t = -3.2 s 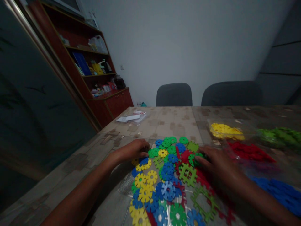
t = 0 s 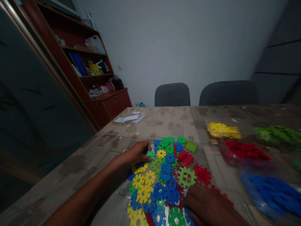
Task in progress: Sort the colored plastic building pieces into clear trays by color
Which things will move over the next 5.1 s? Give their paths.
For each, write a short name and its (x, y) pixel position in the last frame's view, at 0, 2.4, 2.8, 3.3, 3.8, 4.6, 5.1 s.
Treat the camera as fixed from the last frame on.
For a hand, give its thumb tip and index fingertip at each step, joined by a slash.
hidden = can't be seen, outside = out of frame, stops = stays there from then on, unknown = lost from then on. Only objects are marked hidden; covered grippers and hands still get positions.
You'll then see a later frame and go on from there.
left hand: (151, 160)/(150, 152) (142, 180)/(154, 163) (150, 175)/(157, 165) (150, 174)/(156, 165) stops
right hand: (194, 208)/(185, 210) (244, 181)/(229, 173) (173, 211)/(165, 196) (167, 176)/(163, 167) (168, 185)/(161, 170) (175, 177)/(169, 172) (173, 182)/(168, 172)

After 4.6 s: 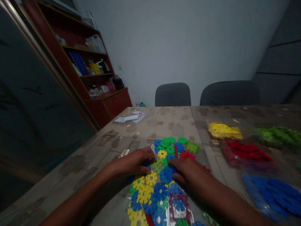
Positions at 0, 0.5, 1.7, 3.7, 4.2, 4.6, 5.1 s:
blue gear piece: hidden hidden hidden hidden (190, 210) (185, 202) (185, 205)
left hand: (153, 173)/(156, 166) (152, 173)/(155, 166) (152, 173)/(155, 166) (160, 199)/(166, 189) (160, 189)/(164, 188) (146, 199)/(155, 200) (142, 214)/(156, 196)

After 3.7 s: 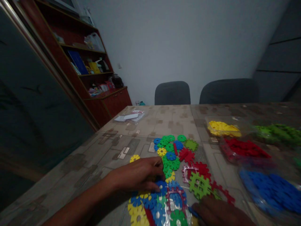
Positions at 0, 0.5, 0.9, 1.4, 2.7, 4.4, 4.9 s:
blue gear piece: hidden (188, 205) (184, 198) (183, 201) hidden hidden hidden
dark blue gear piece: (150, 201) (150, 201) (147, 201) (150, 199) (213, 165) hidden hidden
left hand: (159, 195)/(165, 185) (159, 186)/(163, 184) (146, 195)/(154, 196) (141, 209)/(156, 192) (213, 166)/(218, 163) (134, 174)/(143, 158) (151, 176)/(160, 162)

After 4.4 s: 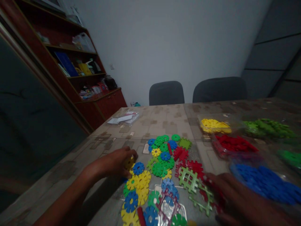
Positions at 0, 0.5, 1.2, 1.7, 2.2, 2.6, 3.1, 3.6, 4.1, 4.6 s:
bunch of lime green square frames: (189, 180) (187, 182) (174, 183) (215, 171) (266, 123) hidden hidden hidden hidden hidden
solid lime green square piece: (185, 144) (185, 144) (185, 144) (185, 144) (185, 144) (185, 144) (185, 144) (185, 144) (185, 143) (181, 153)
red square frame: hidden hidden hidden (183, 172) (183, 172) (183, 172) (170, 185) (173, 205) stops
left hand: (128, 177)/(137, 161) (145, 178)/(154, 163) (147, 179)/(155, 161) (148, 178)/(155, 161) (148, 179)/(154, 160) (148, 174)/(155, 160) (152, 175)/(158, 165) (152, 170)/(153, 162) (152, 170)/(152, 161) (154, 177)/(156, 161)
right hand: (223, 209)/(203, 180) (209, 208)/(184, 172) (184, 194)/(171, 173) (213, 166)/(207, 165) (278, 113)/(277, 112) (249, 125)/(238, 124) (181, 184)/(168, 181) (175, 175)/(167, 170) (181, 160)/(173, 149) (186, 157)/(179, 148)

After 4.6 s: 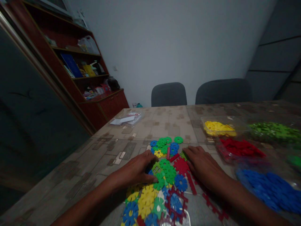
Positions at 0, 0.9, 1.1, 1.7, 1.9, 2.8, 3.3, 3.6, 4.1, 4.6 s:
solid lime green square piece: (184, 156) (193, 159) (196, 161) stops
bunch of green gear pieces: (169, 174) (169, 174) (167, 179) (170, 181) (173, 182) (196, 159) hidden hidden hidden hidden
bunch of red square pieces: (216, 206) (216, 206) (216, 206) (216, 206) (216, 206) (216, 206) (216, 206) (216, 206) (210, 190) (203, 188)
left hand: (156, 181)/(158, 164) (150, 164)/(157, 162) (152, 167)/(157, 163) (155, 194)/(163, 177) (156, 194)/(163, 178) (154, 182)/(154, 179) (157, 178)/(160, 176) stops
right hand: (189, 160)/(182, 151) (179, 169)/(172, 165) (174, 184)/(166, 177) (181, 192)/(170, 177) (180, 190)/(169, 175) (194, 155)/(197, 161) unknown

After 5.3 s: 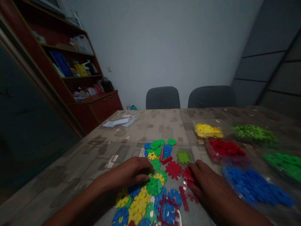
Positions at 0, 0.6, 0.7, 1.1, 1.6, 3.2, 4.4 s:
bunch of red square pieces: (190, 179) (191, 191) (190, 191) (204, 162) (224, 145) hidden hidden
red square frame: (168, 211) (168, 211) (168, 211) (168, 211) (168, 211) (175, 189) (179, 182)
left hand: (149, 179)/(153, 178) (149, 179)/(153, 178) (149, 179)/(153, 178) (148, 178)/(153, 177) (146, 174)/(151, 173) (144, 209)/(145, 211) (145, 178)/(147, 185)
right hand: (195, 185)/(187, 167) (192, 188)/(187, 187) (189, 184)/(187, 189) (204, 157)/(196, 153) unknown

